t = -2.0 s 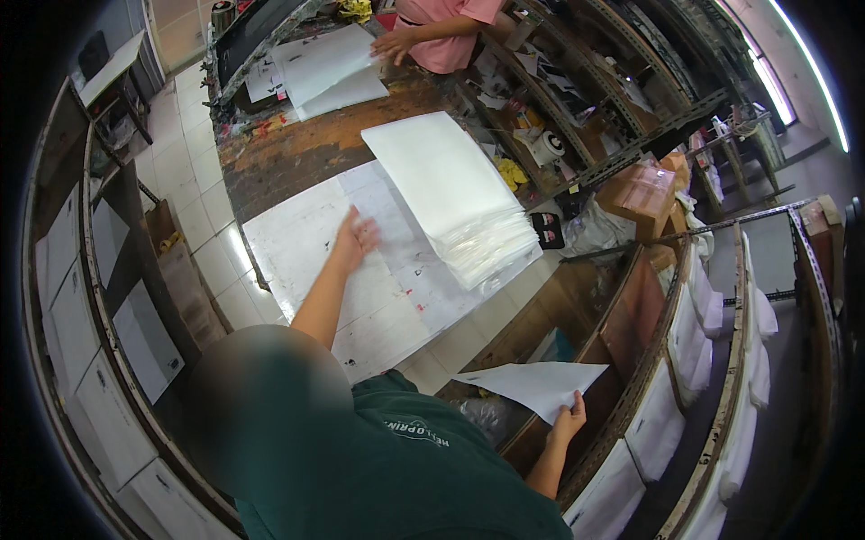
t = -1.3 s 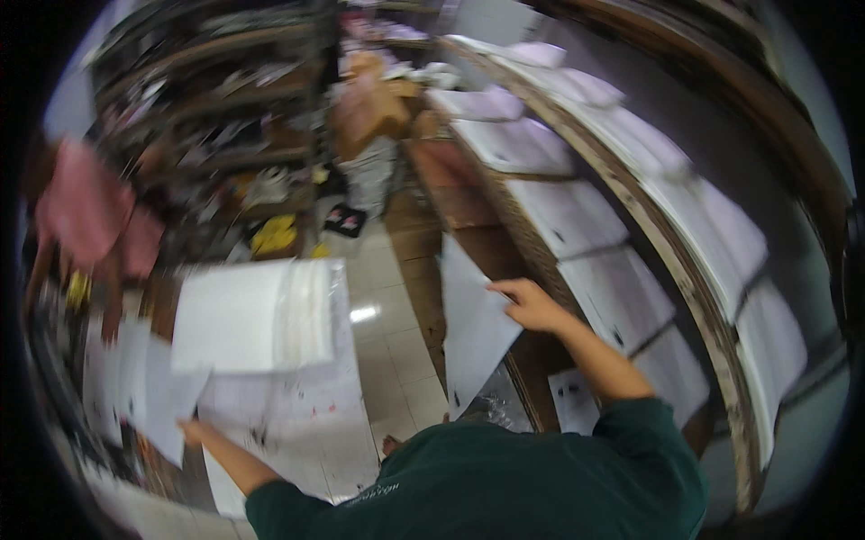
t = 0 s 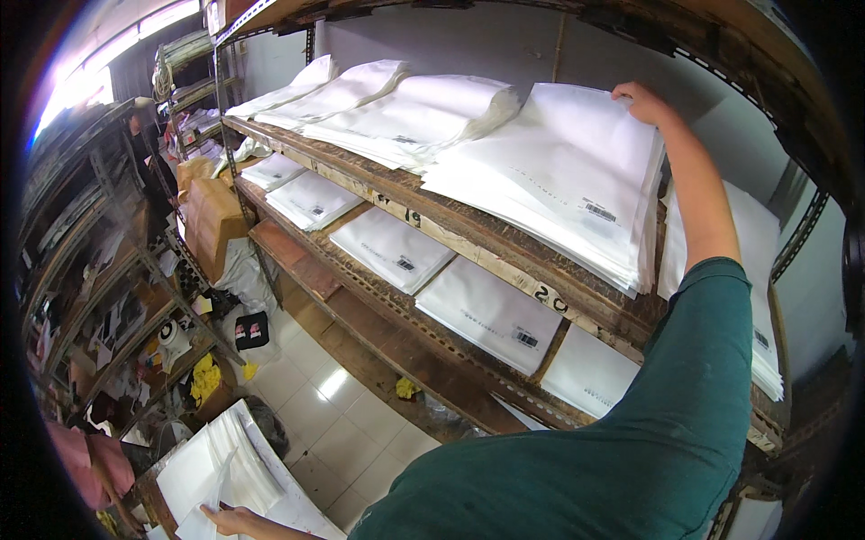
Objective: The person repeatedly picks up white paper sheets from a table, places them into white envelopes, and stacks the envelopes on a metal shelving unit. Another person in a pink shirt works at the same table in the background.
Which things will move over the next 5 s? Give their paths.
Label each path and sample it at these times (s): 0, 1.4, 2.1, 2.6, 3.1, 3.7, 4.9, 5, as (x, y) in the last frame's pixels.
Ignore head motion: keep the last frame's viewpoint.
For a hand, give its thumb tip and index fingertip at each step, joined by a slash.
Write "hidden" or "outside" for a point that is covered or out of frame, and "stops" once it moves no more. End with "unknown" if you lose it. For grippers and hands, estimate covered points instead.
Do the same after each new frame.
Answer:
white printed sheet: (568, 159) (615, 182) stops
white printed sheet: (210, 499) (256, 434) (290, 347) (288, 358) (270, 364) (311, 170) (394, 124) (394, 124)
white printed sheet: hidden hidden hidden hidden outside (162, 531) (131, 377) (134, 375)
left hand: (199, 504)/(209, 506) (268, 435)/(279, 421) outside outside outside outside (117, 380)/(108, 365) (117, 371)/(107, 356)
right hand: (637, 107)/(616, 97) (271, 421)/(260, 402) (288, 328)/(281, 310) (303, 326)/(289, 318) (277, 335)/(259, 329) (356, 59)/(343, 56) (452, 46)/(447, 47) (437, 41)/(431, 43)

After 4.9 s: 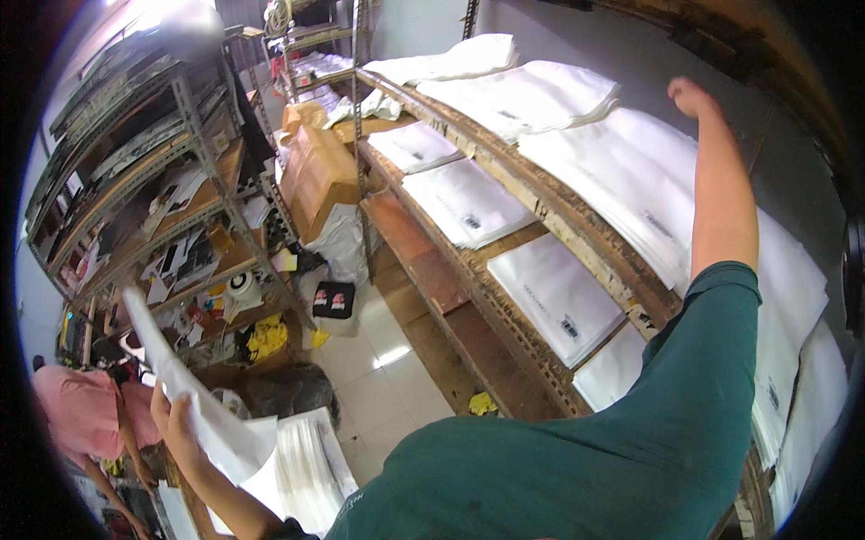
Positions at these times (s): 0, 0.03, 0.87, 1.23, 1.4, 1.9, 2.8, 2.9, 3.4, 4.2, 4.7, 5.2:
white printed sheet: (203, 398) (208, 399) (319, 380) (356, 327) (346, 318) (302, 324) (316, 142) (312, 140) (327, 138) (451, 68) (451, 68) (442, 62)
white printed sheet: hidden hidden (155, 534) (155, 534) (155, 534) (205, 530) (193, 381) (196, 359) (223, 313) (237, 272) (239, 259) (243, 254)
left hand: (182, 397)/(168, 370) (183, 391)/(169, 362) (258, 384)/(235, 359) (275, 487)/(269, 488) (265, 516)/(266, 515) (245, 527)/(235, 539) (165, 403)/(159, 410) (165, 380)/(158, 388) (187, 340)/(173, 345) (211, 316)/(196, 322) (216, 308)/(197, 310) (224, 296)/(207, 296)
right hand: (680, 95)/(671, 93) (668, 84)/(659, 81) (360, 277)/(354, 280) (379, 258)/(362, 260) (369, 270)/(352, 271) (342, 268)/(332, 266) (307, 77)/(299, 73) (299, 78)/(290, 73) (324, 58)/(318, 51) (519, 46)/(523, 39) (519, 48)/(529, 39) (478, 35)/(472, 31)

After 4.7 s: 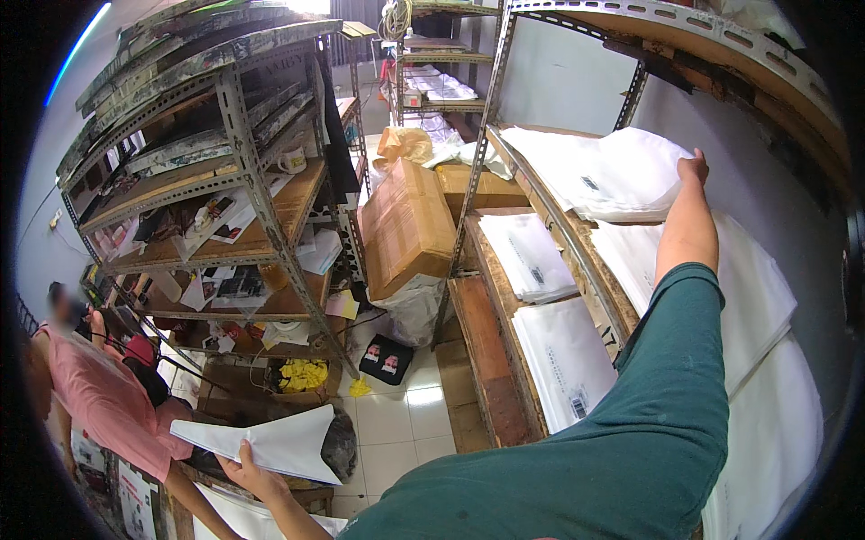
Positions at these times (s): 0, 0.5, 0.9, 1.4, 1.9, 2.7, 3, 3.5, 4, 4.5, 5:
white printed sheet: (273, 443) (277, 439) (295, 414) (302, 401) (320, 474) (542, 380) (700, 253) (709, 286) (718, 291) (751, 309) (751, 309)
left hand: (242, 444)/(219, 432) (252, 437)/(231, 421) (260, 410)/(245, 401) (287, 389)/(283, 377) (343, 453)/(347, 440) unknown
right hand: (685, 160)/(696, 150) (652, 134)/(642, 121) (708, 253)/(689, 234) (709, 393)/(699, 351) (505, 414)/(506, 402) (713, 189)/(699, 161) (794, 230)/(789, 226) (785, 255)/(784, 252) (801, 261)/(802, 257) (784, 244)/(785, 222) (631, 232)/(640, 213)

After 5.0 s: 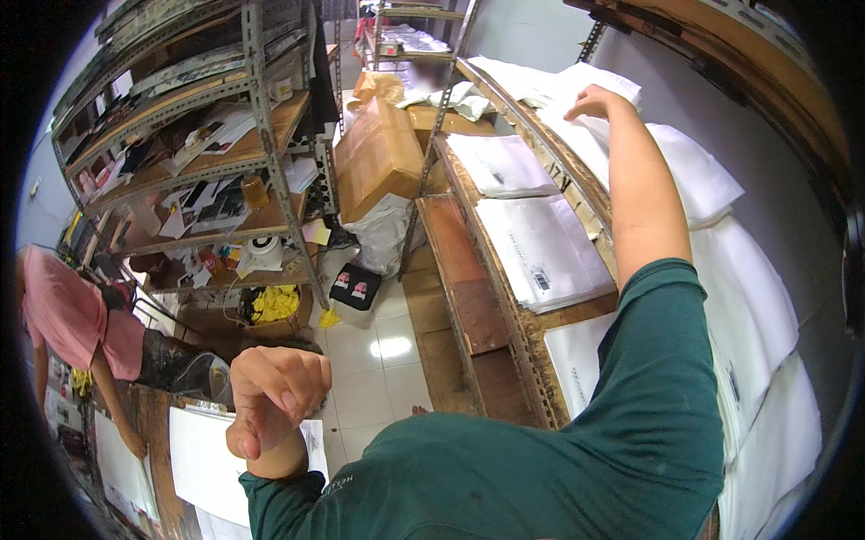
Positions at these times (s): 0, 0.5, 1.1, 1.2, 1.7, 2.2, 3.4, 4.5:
left hand: (248, 462)/(287, 400) (240, 470)/(271, 409) (246, 455)/(268, 411) (293, 439)/(301, 401) (260, 473)/(250, 475) (290, 537)/(263, 501) (382, 492)/(366, 476) (323, 400)/(313, 383)
right hand: (570, 118)/(579, 111) (583, 89)/(589, 94) (639, 152)/(639, 144) (624, 129)/(621, 118) (394, 117)/(374, 94) (441, 432)/(433, 426) (447, 421)/(445, 410) (462, 394)/(462, 381)

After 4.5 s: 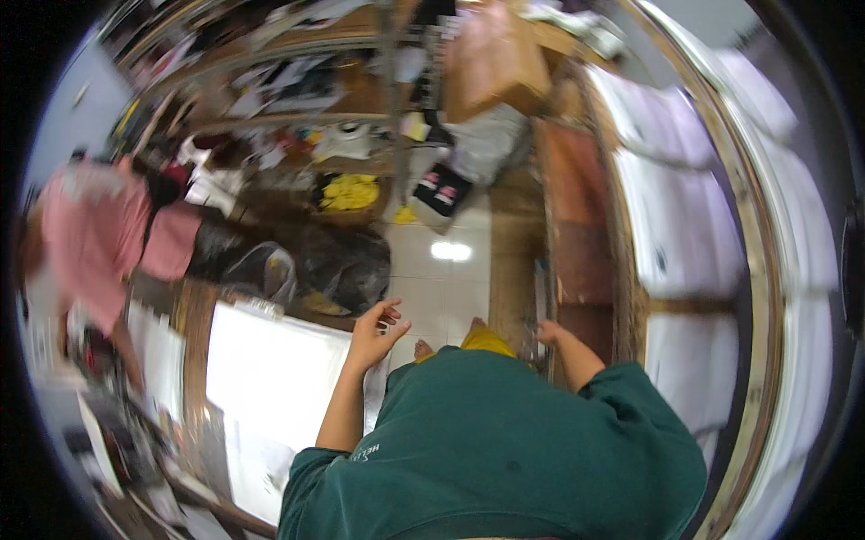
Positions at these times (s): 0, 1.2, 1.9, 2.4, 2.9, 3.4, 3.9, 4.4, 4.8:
left hand: (408, 326)/(399, 303) (415, 337)/(396, 340) (419, 315)/(400, 316) (425, 303)/(405, 306) (426, 294)/(407, 297) (433, 300)/(414, 301) (437, 289)/(416, 290) (427, 285)/(407, 282) (365, 275)/(351, 270)
right hand: (532, 338)/(534, 323) (462, 228)/(455, 221) (481, 233)/(474, 225) (489, 235)/(482, 228) (487, 228)/(479, 221) (491, 236)/(483, 229) (495, 232)/(487, 225) (495, 229)/(490, 224) (506, 229)/(498, 220)

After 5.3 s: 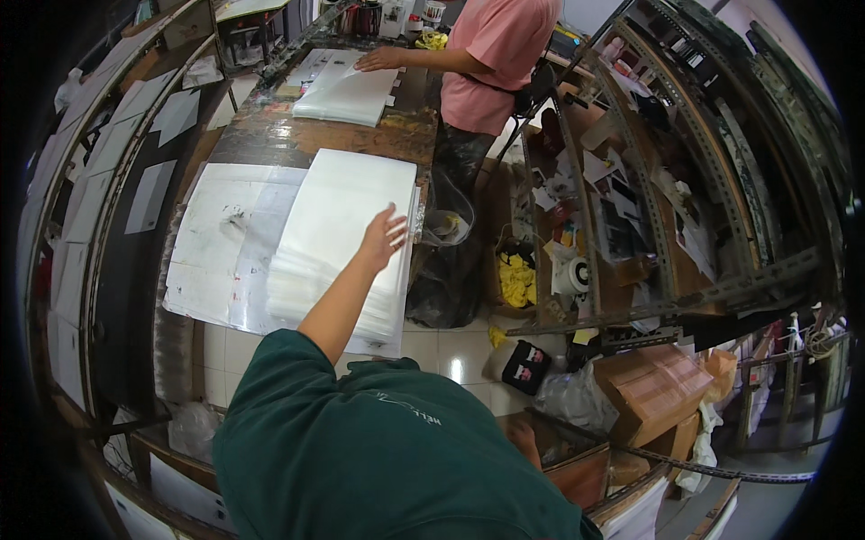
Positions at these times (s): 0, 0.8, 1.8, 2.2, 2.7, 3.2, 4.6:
white printed sheet: (347, 88) (329, 134) (559, 330) (581, 376) (519, 355) (511, 349) (532, 371)
left hand: (389, 206)/(395, 210) (319, 153)/(307, 155) (567, 300)/(569, 300) (564, 348)/(566, 344) (528, 339)/(556, 315) (422, 329)/(426, 306) (434, 299)/(435, 281)
right hand: (507, 429)/(509, 423) (503, 445)/(507, 440) (557, 400)/(573, 396) (586, 397)/(591, 399) (554, 386)/(553, 377) (543, 365)/(548, 347) (556, 375)/(566, 363)

